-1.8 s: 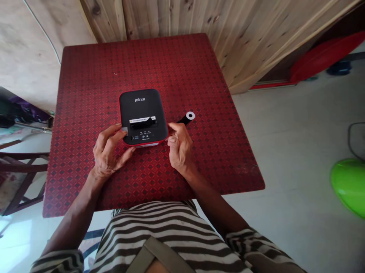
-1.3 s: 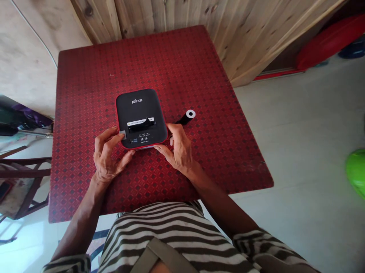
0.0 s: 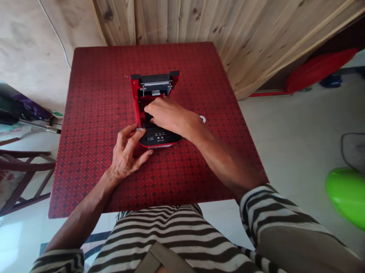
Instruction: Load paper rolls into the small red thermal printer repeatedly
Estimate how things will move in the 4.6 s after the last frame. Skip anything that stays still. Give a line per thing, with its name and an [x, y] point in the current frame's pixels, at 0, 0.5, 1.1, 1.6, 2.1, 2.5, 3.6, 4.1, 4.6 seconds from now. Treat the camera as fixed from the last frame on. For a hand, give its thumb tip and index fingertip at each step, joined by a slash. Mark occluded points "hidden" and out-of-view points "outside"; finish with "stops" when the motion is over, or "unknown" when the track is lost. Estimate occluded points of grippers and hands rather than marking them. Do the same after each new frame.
black paper roll with white end: [149, 118] [172, 116] [171, 167] stops
black paper roll with white end: [202, 119] [202, 119] [202, 119] [196, 122] [172, 118] [153, 119] [156, 120] stops
left hand: [151, 151]/[144, 130] [150, 149]/[144, 130] [150, 149]/[144, 128] [150, 149]/[143, 129] [149, 150]/[144, 130] [150, 150]/[144, 131] [155, 75]/[143, 53] [156, 147]/[156, 121] [158, 154]/[156, 122]
right hand: [150, 114]/[147, 119] [164, 124]/[160, 118] [171, 175]/[171, 157] [193, 127]/[195, 117] [172, 123]/[165, 112] [157, 118]/[153, 118] [162, 131]/[156, 138] [162, 135]/[154, 137] [161, 135]/[154, 136]

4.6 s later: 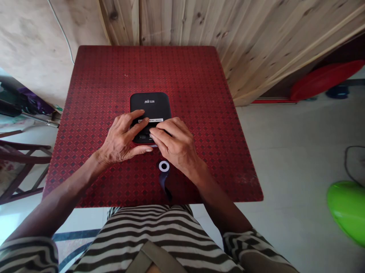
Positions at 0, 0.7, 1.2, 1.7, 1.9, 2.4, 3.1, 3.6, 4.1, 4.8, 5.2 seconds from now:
black paper roll with white end: [164, 168] [164, 168] [164, 168] [164, 168] [164, 168] [164, 168] [164, 168] [164, 168] [163, 168] [150, 117] [150, 121]
black paper roll with white end: [149, 119] [149, 119] [149, 119] [149, 119] [149, 119] [147, 118] [166, 107] [189, 119] stops
left hand: [150, 152]/[150, 121] [139, 147]/[132, 128] [141, 147]/[136, 129] stops
right hand: [153, 134]/[147, 135] [171, 131]/[166, 134] [171, 131]/[167, 135] [170, 131]/[166, 134] [171, 131]/[166, 132] [149, 117]/[145, 117] [169, 114]/[166, 104] [186, 122]/[189, 114] [165, 170]/[159, 160] [156, 112]/[145, 117] [153, 117]/[149, 119]

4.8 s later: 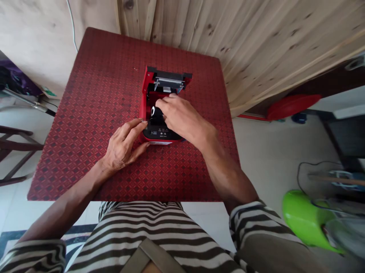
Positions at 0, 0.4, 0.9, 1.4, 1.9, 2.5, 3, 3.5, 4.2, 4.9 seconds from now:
black paper roll with white end: [159, 114] [158, 118] [162, 121] [161, 115] stops
left hand: [148, 143]/[148, 123] [148, 144]/[148, 123] [147, 144]/[148, 123] [165, 77]/[159, 44] [157, 118]/[164, 113] [158, 136]/[159, 117] [152, 146]/[148, 119] [147, 142]/[145, 123] stops
right hand: [165, 110]/[154, 113] [161, 114]/[156, 115] [164, 125]/[151, 116] [164, 124]/[157, 124] [168, 129]/[159, 127] [167, 130]/[162, 121] [176, 144]/[181, 126] [169, 143]/[176, 128] [168, 143]/[175, 131] [176, 114]/[168, 112]

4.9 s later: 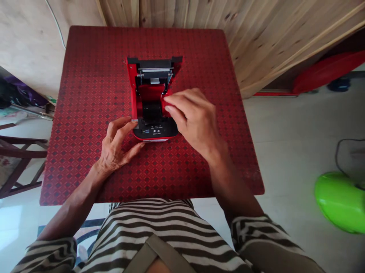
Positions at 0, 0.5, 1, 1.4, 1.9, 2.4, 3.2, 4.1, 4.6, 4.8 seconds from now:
black paper roll with white end: [152, 112] [150, 112] [151, 106] [168, 106] [172, 162] stops
black paper roll with white end: [196, 109] [196, 109] [196, 109] [196, 109] [196, 109] [196, 109] [152, 108] [152, 115] [152, 115] hidden
left hand: [144, 144]/[137, 122] [145, 145]/[139, 121] [144, 143]/[139, 121] [144, 143]/[139, 121] [144, 143]/[138, 119] [143, 142]/[138, 119] [144, 143]/[139, 121] [133, 122]/[116, 82] [149, 92]/[152, 72] [147, 119]/[154, 108]
right hand: [168, 108]/[160, 107] [152, 103]/[146, 105] [148, 104]/[147, 103] [167, 115]/[163, 107] [173, 165]/[169, 157] [195, 118]/[199, 103] [154, 110]/[145, 107] [154, 128]/[154, 124] [159, 127]/[154, 129] [159, 127]/[154, 130]

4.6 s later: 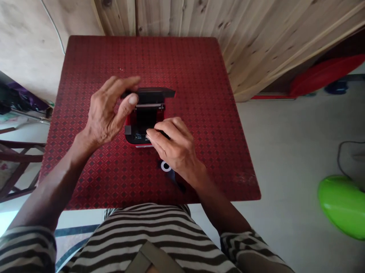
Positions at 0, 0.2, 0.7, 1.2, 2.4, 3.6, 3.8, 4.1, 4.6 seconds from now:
black paper roll with white end: [146, 121] hidden hidden hidden hidden [145, 113] [185, 109] [194, 130] [194, 128]
left hand: [139, 101]/[143, 82] [138, 126]/[146, 115] [146, 150]/[147, 120] [135, 147]/[129, 129] [139, 147]/[127, 130] [137, 147]/[132, 132] stops
right hand: [151, 133]/[146, 135] [151, 133]/[147, 136] [151, 134]/[145, 135] [168, 127]/[165, 131] [166, 132]/[163, 133] [148, 114]/[144, 111] [182, 117]/[182, 107] [189, 132]/[193, 124] [176, 165]/[169, 157]

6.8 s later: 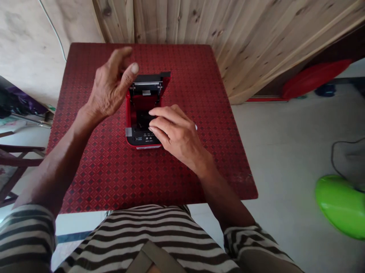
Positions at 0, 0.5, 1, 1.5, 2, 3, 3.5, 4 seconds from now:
small red and black thermal printer: [147, 114] [147, 119] [147, 119] [149, 122] [148, 120] [146, 115] stops
left hand: [137, 68]/[134, 54] [138, 127]/[146, 117] [142, 150]/[148, 121] [143, 153]/[134, 114] [138, 149]/[131, 128] stops
right hand: [151, 125]/[148, 131] [153, 132]/[147, 136] [151, 133]/[149, 130] [159, 140]/[171, 114] [159, 145]/[165, 124] [161, 142]/[168, 122] [144, 110]/[139, 113] [147, 112]/[141, 111]

